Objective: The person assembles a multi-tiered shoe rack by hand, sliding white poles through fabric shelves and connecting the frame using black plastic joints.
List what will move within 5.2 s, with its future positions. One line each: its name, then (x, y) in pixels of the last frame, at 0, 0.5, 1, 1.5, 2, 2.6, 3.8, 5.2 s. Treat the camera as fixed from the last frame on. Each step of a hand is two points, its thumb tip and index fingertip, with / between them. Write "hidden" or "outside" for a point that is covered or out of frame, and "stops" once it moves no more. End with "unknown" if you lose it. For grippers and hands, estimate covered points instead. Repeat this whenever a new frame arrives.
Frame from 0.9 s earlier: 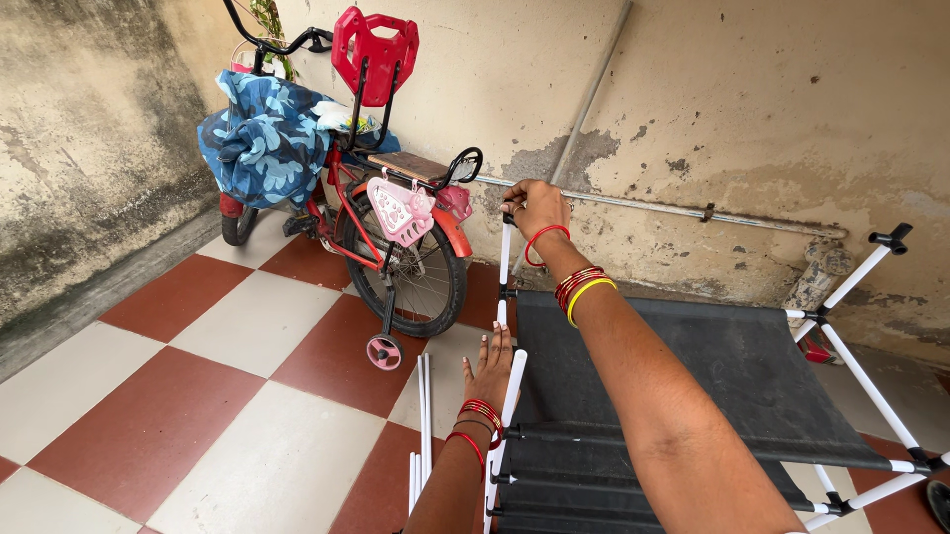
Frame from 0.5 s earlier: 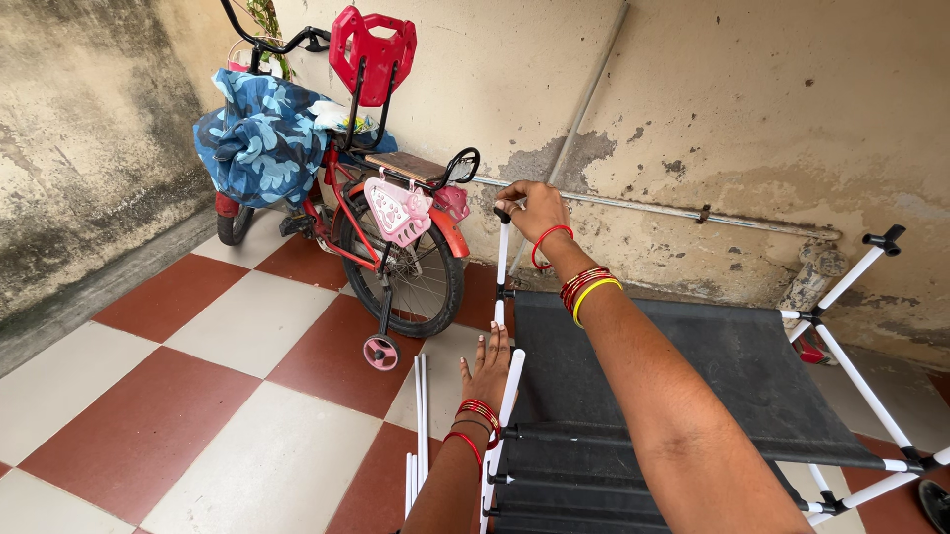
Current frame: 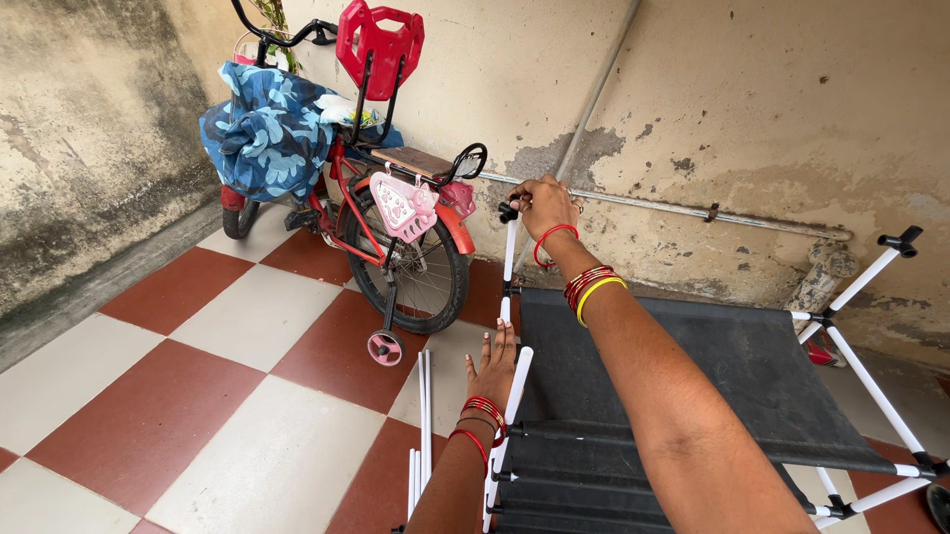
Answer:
black plastic corner connector: (509, 211) (510, 210) (510, 214) (513, 206) (516, 188) (517, 196) (406, 375) (420, 472)
left hand: (517, 363)/(509, 323) (513, 362)/(509, 324) (520, 358)/(508, 323) (515, 361)/(508, 324) (514, 364)/(508, 327) (470, 336)/(466, 313) (383, 382)/(398, 365) (418, 477)/(426, 480)
right hand: (516, 205)/(513, 199) (513, 198)/(522, 194) (510, 204)/(519, 199) (511, 200)/(516, 192) (512, 186)/(519, 179) (539, 195)/(531, 194) (436, 367)/(429, 364) (452, 470)/(445, 485)

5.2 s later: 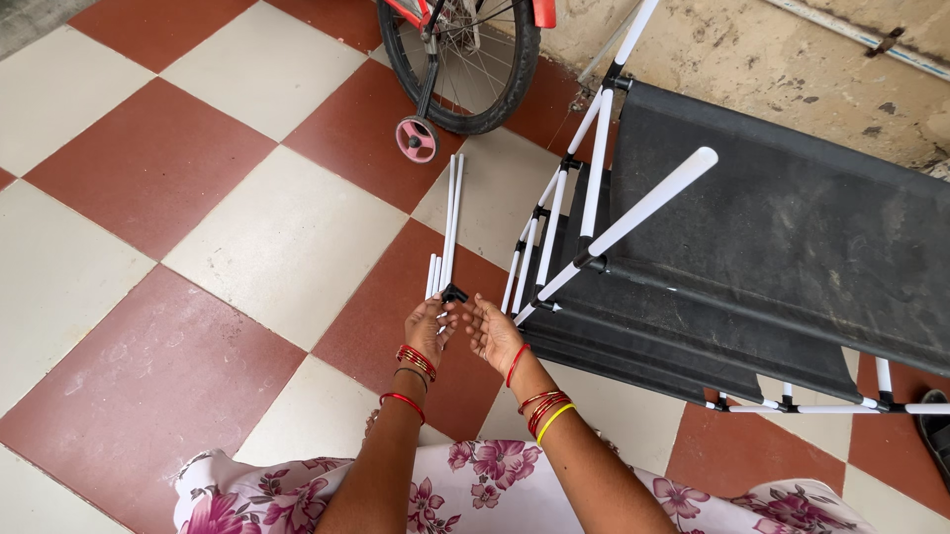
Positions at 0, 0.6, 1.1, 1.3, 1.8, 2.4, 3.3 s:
black plastic corner connector: (453, 294) (418, 318) (419, 305) (419, 304) (413, 291) stops
left hand: (439, 295)/(446, 299) (409, 330)/(405, 330) (409, 319)/(407, 319) (412, 319)/(410, 319) (420, 325)/(417, 321) (428, 323)/(430, 321) (496, 306)/(501, 304)
right hand: (477, 296)/(467, 308) (479, 342)/(470, 350) (475, 347)/(467, 355) (476, 346)/(467, 354) (474, 344)/(464, 352) (469, 327)/(458, 329) (532, 316)/(517, 312)

